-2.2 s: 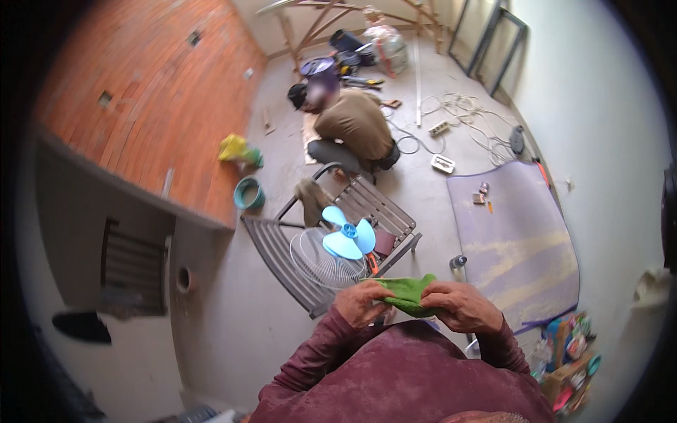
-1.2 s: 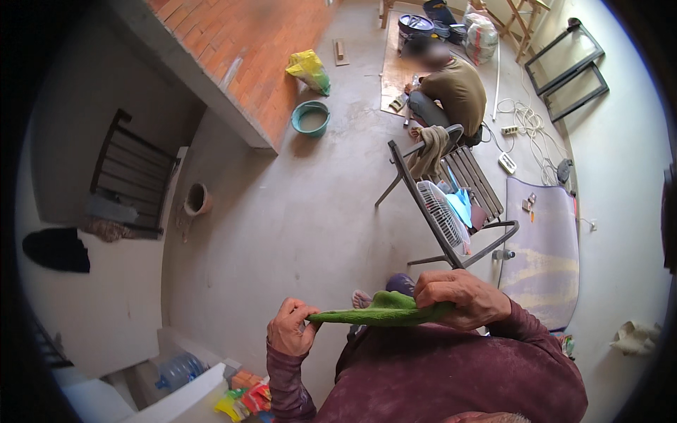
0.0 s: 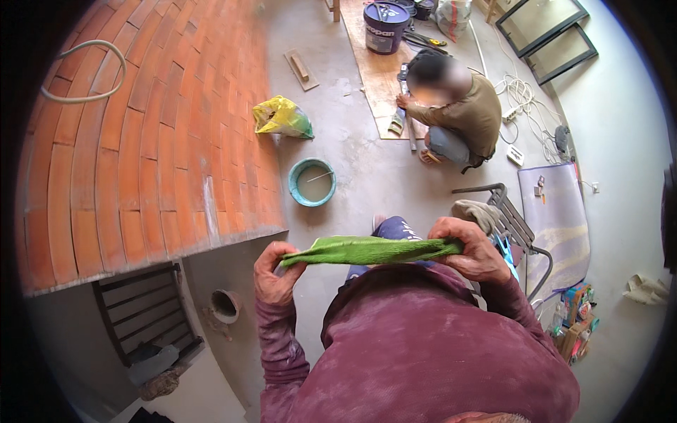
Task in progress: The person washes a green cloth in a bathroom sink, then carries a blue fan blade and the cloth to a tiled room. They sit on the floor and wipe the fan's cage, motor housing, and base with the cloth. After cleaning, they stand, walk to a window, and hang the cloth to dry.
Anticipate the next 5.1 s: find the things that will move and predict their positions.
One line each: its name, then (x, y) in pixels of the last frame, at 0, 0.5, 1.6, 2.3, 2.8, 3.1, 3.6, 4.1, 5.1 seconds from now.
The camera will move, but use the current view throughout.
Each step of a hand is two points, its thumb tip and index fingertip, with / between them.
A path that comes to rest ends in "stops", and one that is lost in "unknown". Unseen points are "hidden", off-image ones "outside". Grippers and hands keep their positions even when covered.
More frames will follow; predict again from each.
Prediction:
green cloth: (368, 251) (329, 109) outside hidden hidden hidden hidden hidden hidden
left hand: (306, 261)/(296, 255) (274, 129)/(263, 125) outside unknown
right hand: (435, 257)/(434, 244) (391, 104)/(396, 96) outside unknown

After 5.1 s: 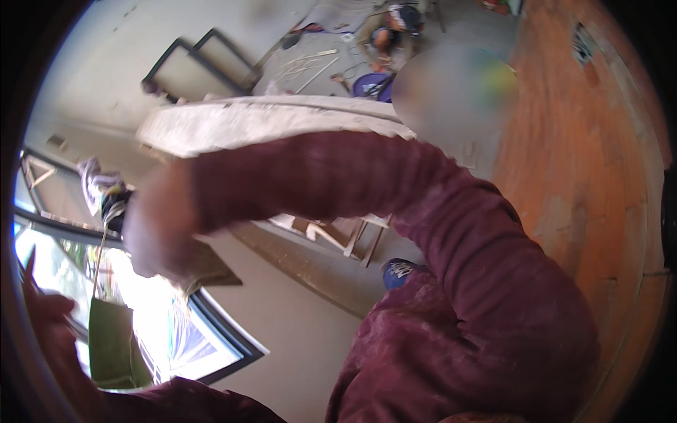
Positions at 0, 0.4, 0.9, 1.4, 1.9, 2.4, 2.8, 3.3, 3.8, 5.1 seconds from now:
left hand: (54, 334)/(47, 295) (211, 357)/(182, 287) (423, 31)/(417, 19) outside (450, 12)/(448, 15) outside outside outside outside outside
right hand: (165, 282)/(148, 271) (423, 150)/(406, 141) (488, 181)/(488, 185) (498, 125)/(497, 129) (518, 133)/(518, 136) (517, 50)/(516, 52) (506, 38)/(506, 40) (510, 34)/(510, 36) outside outside

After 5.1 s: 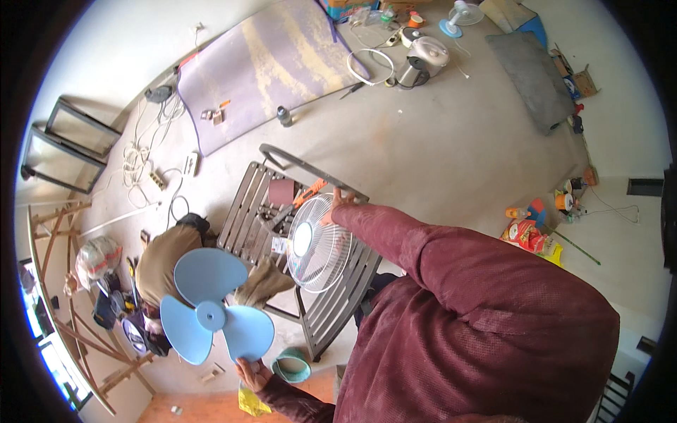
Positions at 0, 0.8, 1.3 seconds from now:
blue fan blade: (212, 315) outside (421, 104)
white wire fan cage cover: (317, 243) (488, 67) (547, 204)
left hand: (236, 362)/(234, 353) (224, 203)/(201, 203) (388, 127)/(381, 133)
right hand: (324, 221)/(339, 193) (519, 93)/(502, 79) (544, 208)/(544, 207)

